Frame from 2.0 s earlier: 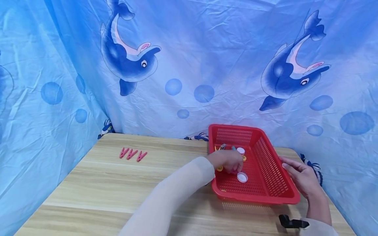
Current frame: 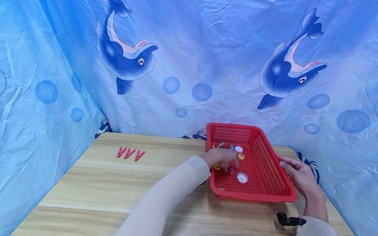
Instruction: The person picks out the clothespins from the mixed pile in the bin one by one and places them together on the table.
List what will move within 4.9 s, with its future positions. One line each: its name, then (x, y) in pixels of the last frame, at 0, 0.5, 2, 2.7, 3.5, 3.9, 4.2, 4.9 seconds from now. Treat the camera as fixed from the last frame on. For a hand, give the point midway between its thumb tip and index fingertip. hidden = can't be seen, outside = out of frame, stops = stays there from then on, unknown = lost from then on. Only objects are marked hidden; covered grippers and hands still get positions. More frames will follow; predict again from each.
pink clothespin: (232, 170) (235, 166) (238, 156) (229, 141) (188, 135) (168, 144) (158, 156) (148, 156)
left hand: (231, 173) (235, 173) (239, 162) (228, 141) (186, 139) (165, 148) (152, 158) (143, 161)

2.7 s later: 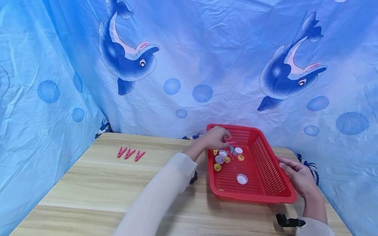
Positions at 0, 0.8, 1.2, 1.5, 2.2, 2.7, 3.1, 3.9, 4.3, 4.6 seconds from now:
pink clothespin: (229, 142) (188, 136) (169, 144) (158, 156) (149, 156) stops
left hand: (228, 142) (186, 140) (165, 148) (153, 159) (143, 161) (143, 161) (143, 160) (168, 139) (191, 132) (203, 129)

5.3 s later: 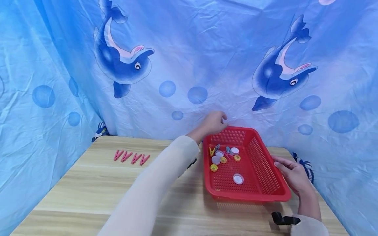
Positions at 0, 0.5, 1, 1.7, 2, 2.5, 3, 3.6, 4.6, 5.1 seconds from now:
light blue clothespin: (228, 150) (228, 150) (228, 150) (228, 150) (228, 150) (228, 150) (228, 150) (228, 150) (235, 156) (235, 157)
left hand: (226, 122) (241, 123) (242, 132) (233, 142) (231, 146) (233, 154) (235, 159) (232, 158) (232, 162) (232, 164)

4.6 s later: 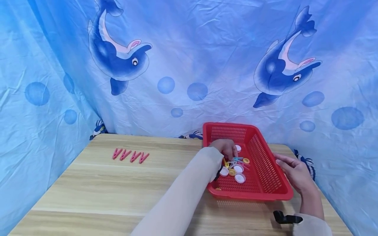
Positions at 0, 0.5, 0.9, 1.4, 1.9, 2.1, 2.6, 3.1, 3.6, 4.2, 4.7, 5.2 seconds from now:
light blue clothespin: (237, 159) (237, 160) (241, 158) (247, 152) (256, 136) (254, 130) (241, 120) (210, 121) (175, 129) (145, 143) (120, 158) (105, 168)
left hand: (233, 161) (233, 162) (233, 160) (238, 152) (249, 138) (248, 131) (234, 119) (204, 122) (169, 131) (137, 146) (111, 162) (96, 172)

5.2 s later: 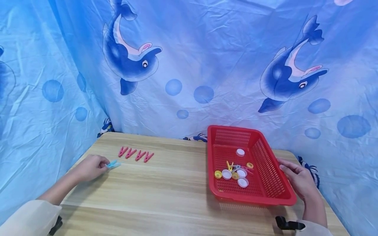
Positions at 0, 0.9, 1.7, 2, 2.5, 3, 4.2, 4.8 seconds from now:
left hand: (103, 168) (108, 168) (127, 146) (152, 141) (188, 143) (217, 153) (230, 172) (228, 173)

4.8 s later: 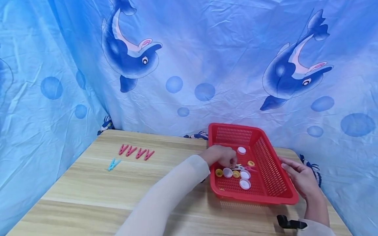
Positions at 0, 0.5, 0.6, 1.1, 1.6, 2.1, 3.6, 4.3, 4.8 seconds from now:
yellow clothespin: (234, 167) (234, 164) (234, 164) (235, 164) (235, 164) (238, 159) (211, 140) (173, 147) (154, 152)
left hand: (229, 171) (231, 167) (232, 167) (233, 169) (232, 168) (234, 164) (206, 144) (168, 149) (148, 155)

